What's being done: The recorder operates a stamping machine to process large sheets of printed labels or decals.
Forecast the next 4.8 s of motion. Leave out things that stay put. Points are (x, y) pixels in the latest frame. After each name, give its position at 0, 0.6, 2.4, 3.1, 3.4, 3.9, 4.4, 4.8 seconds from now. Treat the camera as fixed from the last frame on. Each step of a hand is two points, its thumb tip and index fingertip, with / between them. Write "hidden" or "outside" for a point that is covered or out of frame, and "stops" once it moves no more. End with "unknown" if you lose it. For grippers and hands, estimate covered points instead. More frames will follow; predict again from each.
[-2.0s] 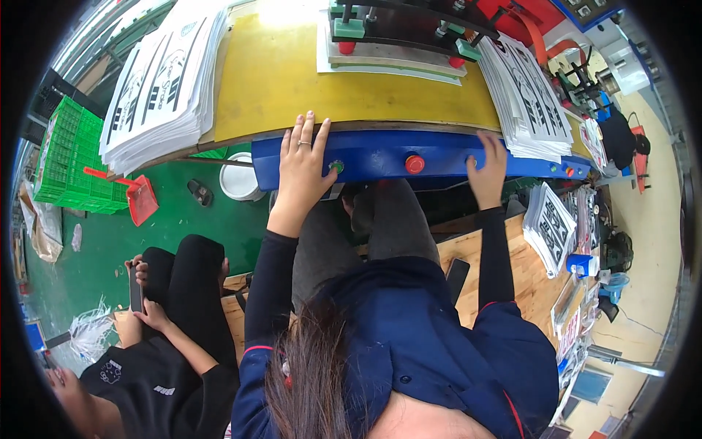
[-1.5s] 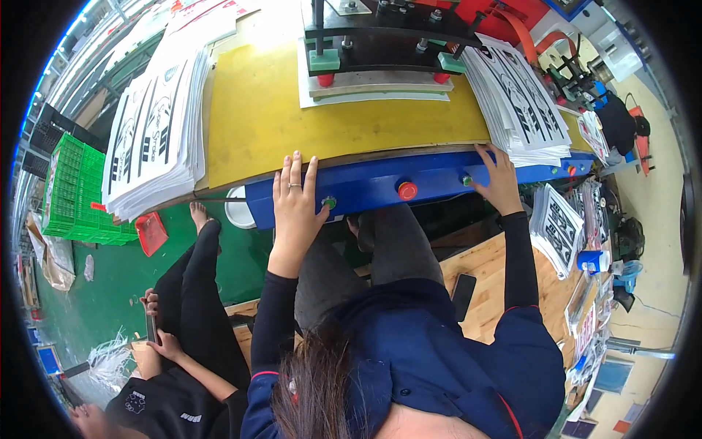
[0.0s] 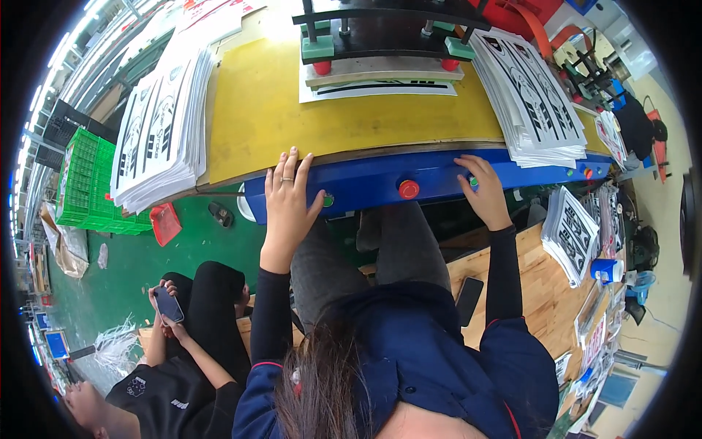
left hand: (318, 190)/(307, 154) (323, 194)/(309, 155) (302, 130)/(295, 108) (309, 133)/(300, 108) stops
right hand: (462, 177)/(459, 161) (421, 213)/(412, 193) (472, 108)/(471, 95) (463, 113)/(458, 96) (464, 113)/(459, 96) unknown

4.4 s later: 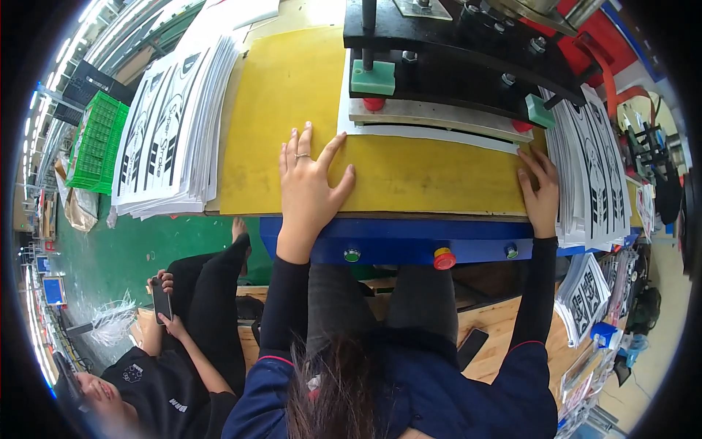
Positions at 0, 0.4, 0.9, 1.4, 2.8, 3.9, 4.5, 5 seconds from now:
right hand: (523, 170)/(522, 150) (526, 169)/(523, 150) (525, 170)/(522, 151) (520, 171)/(519, 150) (524, 171)/(522, 151) (520, 172)/(534, 149) (513, 251)/(527, 206) (506, 245)/(518, 215)

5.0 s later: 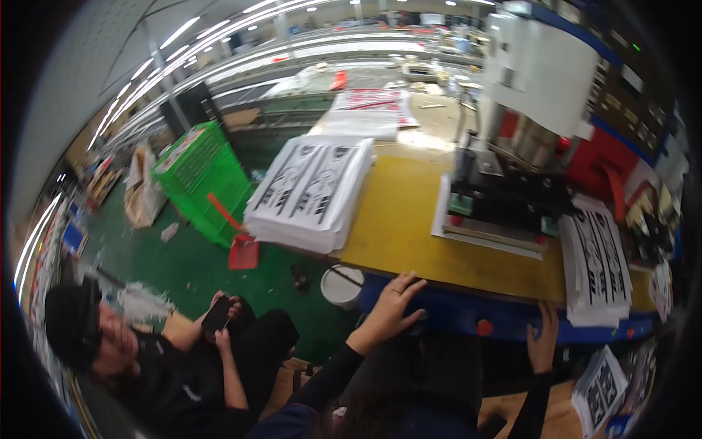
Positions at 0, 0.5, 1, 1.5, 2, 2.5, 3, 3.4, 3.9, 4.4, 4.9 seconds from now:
left hand: (420, 312)/(425, 283) (423, 362)/(429, 356) (428, 354)/(431, 345) (429, 358)/(435, 348) (429, 365)/(436, 348) (429, 367)/(436, 351) stops
right hand: (531, 331)/(540, 306) (431, 363)/(427, 354) (441, 340)/(434, 338) (443, 339)/(435, 338) (441, 342)/(436, 339) (436, 346)/(432, 343) (431, 349)/(427, 345) stops

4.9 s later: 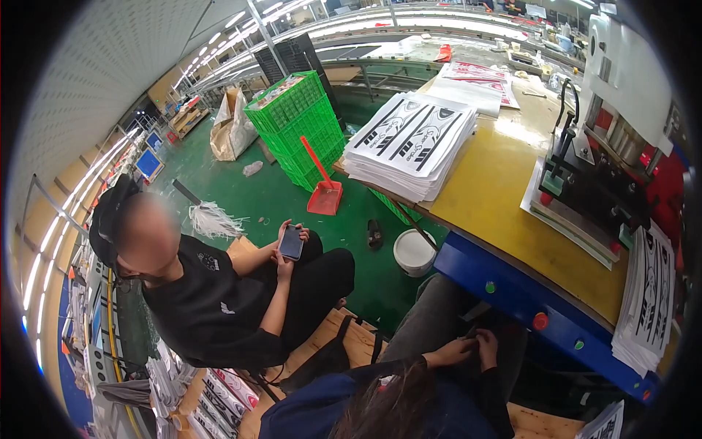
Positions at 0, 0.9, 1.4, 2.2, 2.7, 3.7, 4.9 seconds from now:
black-and-white printed decal sheet: (564, 235) (564, 235) (564, 235) (564, 235) (564, 237) (539, 263) (479, 304)
left hand: (468, 353)/(478, 339) (466, 355)/(474, 341) (464, 334)/(472, 329) (427, 362)/(438, 366) (448, 346)/(448, 343) (524, 318)/(528, 327) (438, 297)/(443, 299)
right hand: (477, 335)/(476, 331) (473, 337)/(473, 331) (473, 323)/(473, 314) (487, 344)/(481, 324) (554, 260)/(560, 266) (508, 349)/(497, 348) (540, 338)/(515, 339)

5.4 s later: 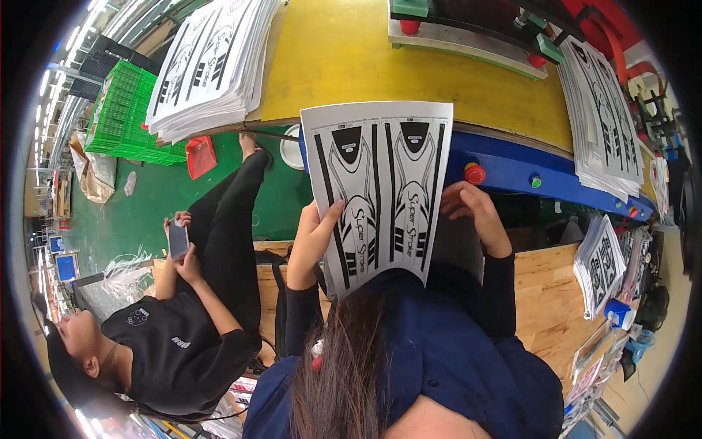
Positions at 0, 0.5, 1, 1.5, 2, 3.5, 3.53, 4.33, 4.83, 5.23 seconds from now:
black-and-white printed decal sheet: (380, 192) (378, 201) (391, 205) (416, 199) (422, 182) (196, 51) (198, 47) (204, 45) stops
black-and-white printed decal sheet: (608, 112) (608, 112) (608, 112) (608, 112) (608, 112) (614, 120) (620, 125) (336, 162) (372, 125) (417, 99)
left hand: (340, 201)/(347, 196) (365, 233)/(371, 234) (339, 244)/(343, 222) (336, 237)/(336, 217) (335, 225)/(341, 210) (234, 81)/(223, 64) (235, 80)/(223, 64) (330, 200)/(364, 190) (347, 140)/(382, 129) (330, 134)/(370, 123)
right hand: (453, 193)/(441, 188) (417, 205)/(412, 193) (448, 219)/(444, 192) (477, 231)/(481, 212) (474, 220)/(478, 199) (607, 159)/(608, 151) (612, 165)/(611, 159) (376, 264)/(357, 244) (429, 224)/(419, 177) (501, 169)/(494, 141)

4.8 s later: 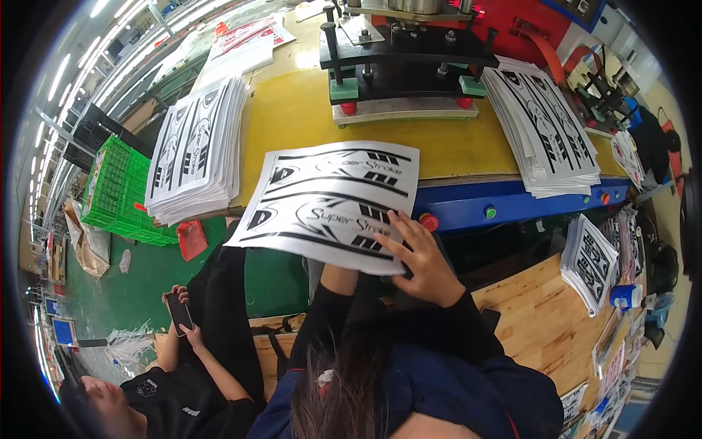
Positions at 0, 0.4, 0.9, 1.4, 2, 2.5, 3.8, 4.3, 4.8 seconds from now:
black-and-white printed decal sheet: (332, 201) (369, 166) (411, 153) (406, 136) (402, 135) (402, 142) (405, 145) (405, 135) (405, 136)
left hand: (317, 216)/(343, 202) (301, 213)/(333, 198) (336, 189)/(336, 167) (332, 160)/(331, 145) (325, 158)/(329, 145) stops
right hand: (396, 276)/(376, 237) (454, 212)/(441, 189) (490, 193)/(483, 171) (482, 152)/(481, 135) (481, 156)/(480, 135) unknown

